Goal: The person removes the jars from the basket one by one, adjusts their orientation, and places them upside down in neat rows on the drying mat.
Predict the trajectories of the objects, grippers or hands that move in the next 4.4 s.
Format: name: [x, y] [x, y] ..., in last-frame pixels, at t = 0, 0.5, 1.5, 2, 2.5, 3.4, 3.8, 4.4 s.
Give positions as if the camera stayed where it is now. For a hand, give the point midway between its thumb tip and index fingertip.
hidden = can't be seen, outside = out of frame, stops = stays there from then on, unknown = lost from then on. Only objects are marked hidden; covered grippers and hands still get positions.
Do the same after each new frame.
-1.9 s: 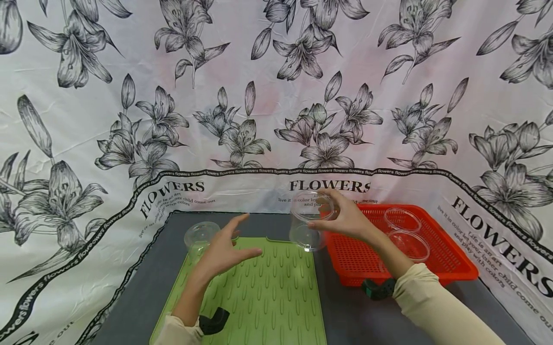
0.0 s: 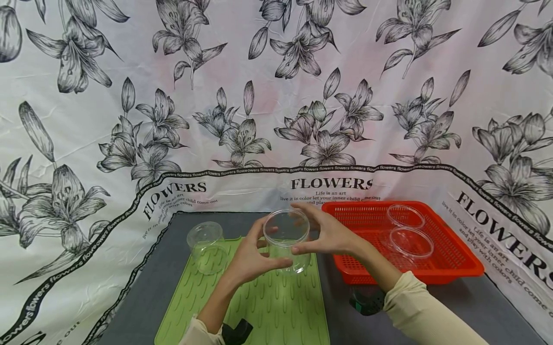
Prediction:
clear plastic jar: [288, 241] [283, 238] [282, 238] [283, 238] [286, 239] [285, 252] [282, 249] [272, 242]
left hand: [286, 236] [280, 234] [275, 230] [277, 229] [272, 224] [285, 247] [282, 246] [264, 232]
right hand: [295, 225] [298, 225] [297, 229] [298, 228] [300, 231] [293, 245] [294, 241] [308, 234]

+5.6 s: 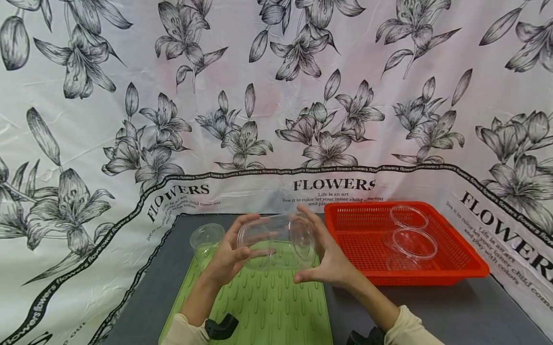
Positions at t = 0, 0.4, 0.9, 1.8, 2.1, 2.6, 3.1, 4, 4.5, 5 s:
clear plastic jar: [276, 241] [278, 242] [276, 242] [277, 241] [275, 240] [270, 241] [265, 245] [261, 245] [255, 247] [251, 248]
left hand: [261, 229] [260, 230] [254, 226] [169, 222] [171, 233] [182, 251] [189, 258] [198, 269] [199, 269] unknown
right hand: [300, 239] [297, 239] [293, 234] [290, 230] [286, 230] [279, 232] [271, 235] [265, 231] [260, 232] [256, 234]

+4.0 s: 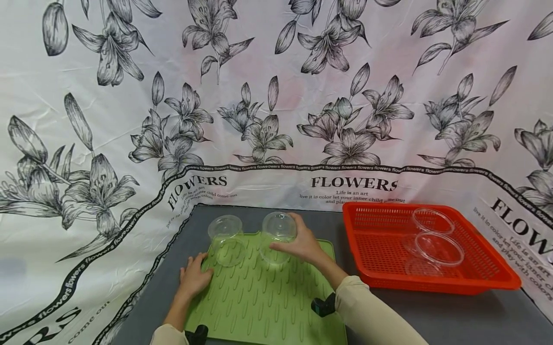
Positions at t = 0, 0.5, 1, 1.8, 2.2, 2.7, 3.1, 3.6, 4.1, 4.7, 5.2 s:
right hand: [283, 227] [277, 228] [273, 229] [275, 229] [285, 226] [303, 220] [317, 213] [339, 211] [364, 212] [399, 220] [423, 226]

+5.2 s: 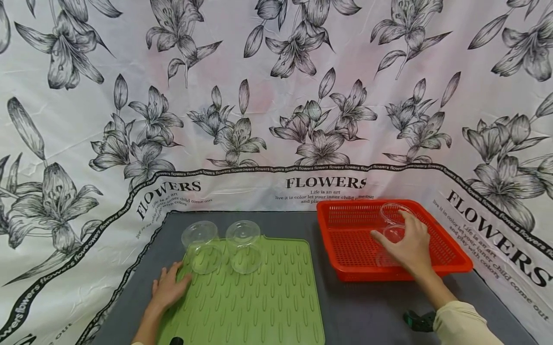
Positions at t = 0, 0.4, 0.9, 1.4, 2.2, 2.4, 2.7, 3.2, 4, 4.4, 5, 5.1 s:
clear plastic jar: [397, 246] [397, 246] [397, 246] [399, 246] [398, 244] [398, 243] [398, 241] [396, 238] [384, 230] [376, 225] [360, 220] [356, 220]
left hand: [193, 266] [193, 266] [192, 265] [192, 265] [192, 265] [192, 265] [193, 265] [191, 265] [181, 251] [190, 234] [226, 220] [231, 220]
right hand: [389, 220] [403, 224] [412, 233] [408, 238] [406, 235] [406, 232] [405, 229] [403, 225] [390, 216] [381, 209] [365, 204] [361, 204]

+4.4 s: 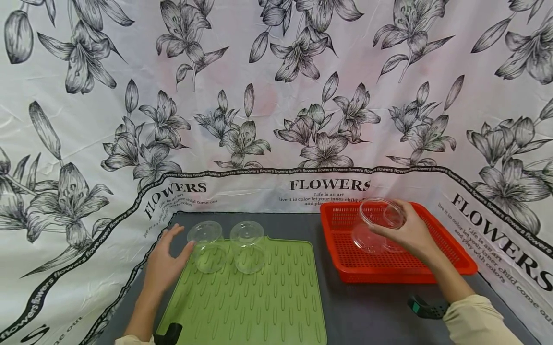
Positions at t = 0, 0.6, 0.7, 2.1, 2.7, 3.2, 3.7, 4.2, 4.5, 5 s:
clear plastic jar: [378, 225] [361, 221] [358, 220] [301, 237] [290, 244] [281, 240] [280, 239] [281, 238] [282, 238] [288, 240]
left hand: [196, 233] [230, 220] [235, 220] [287, 235] [291, 238] [280, 233] [274, 228] [272, 226] stops
right hand: [384, 211] [368, 205] [364, 205] [304, 225] [293, 234] [300, 231] [300, 235] [296, 237] [297, 237] [300, 240]

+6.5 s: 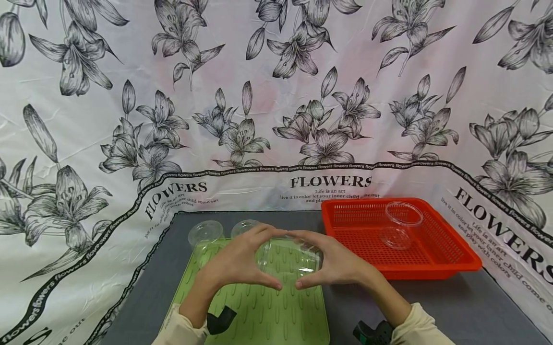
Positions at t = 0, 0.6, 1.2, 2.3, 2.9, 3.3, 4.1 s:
clear plastic jar: [288, 258] [280, 254] [271, 249] [279, 245] [281, 245] [284, 246] [289, 244]
left hand: [290, 258] [282, 252] [273, 244] [272, 242] [272, 242] [273, 242] [261, 236]
right hand: [294, 256] [303, 241] [306, 242] [303, 241] [300, 240] stops

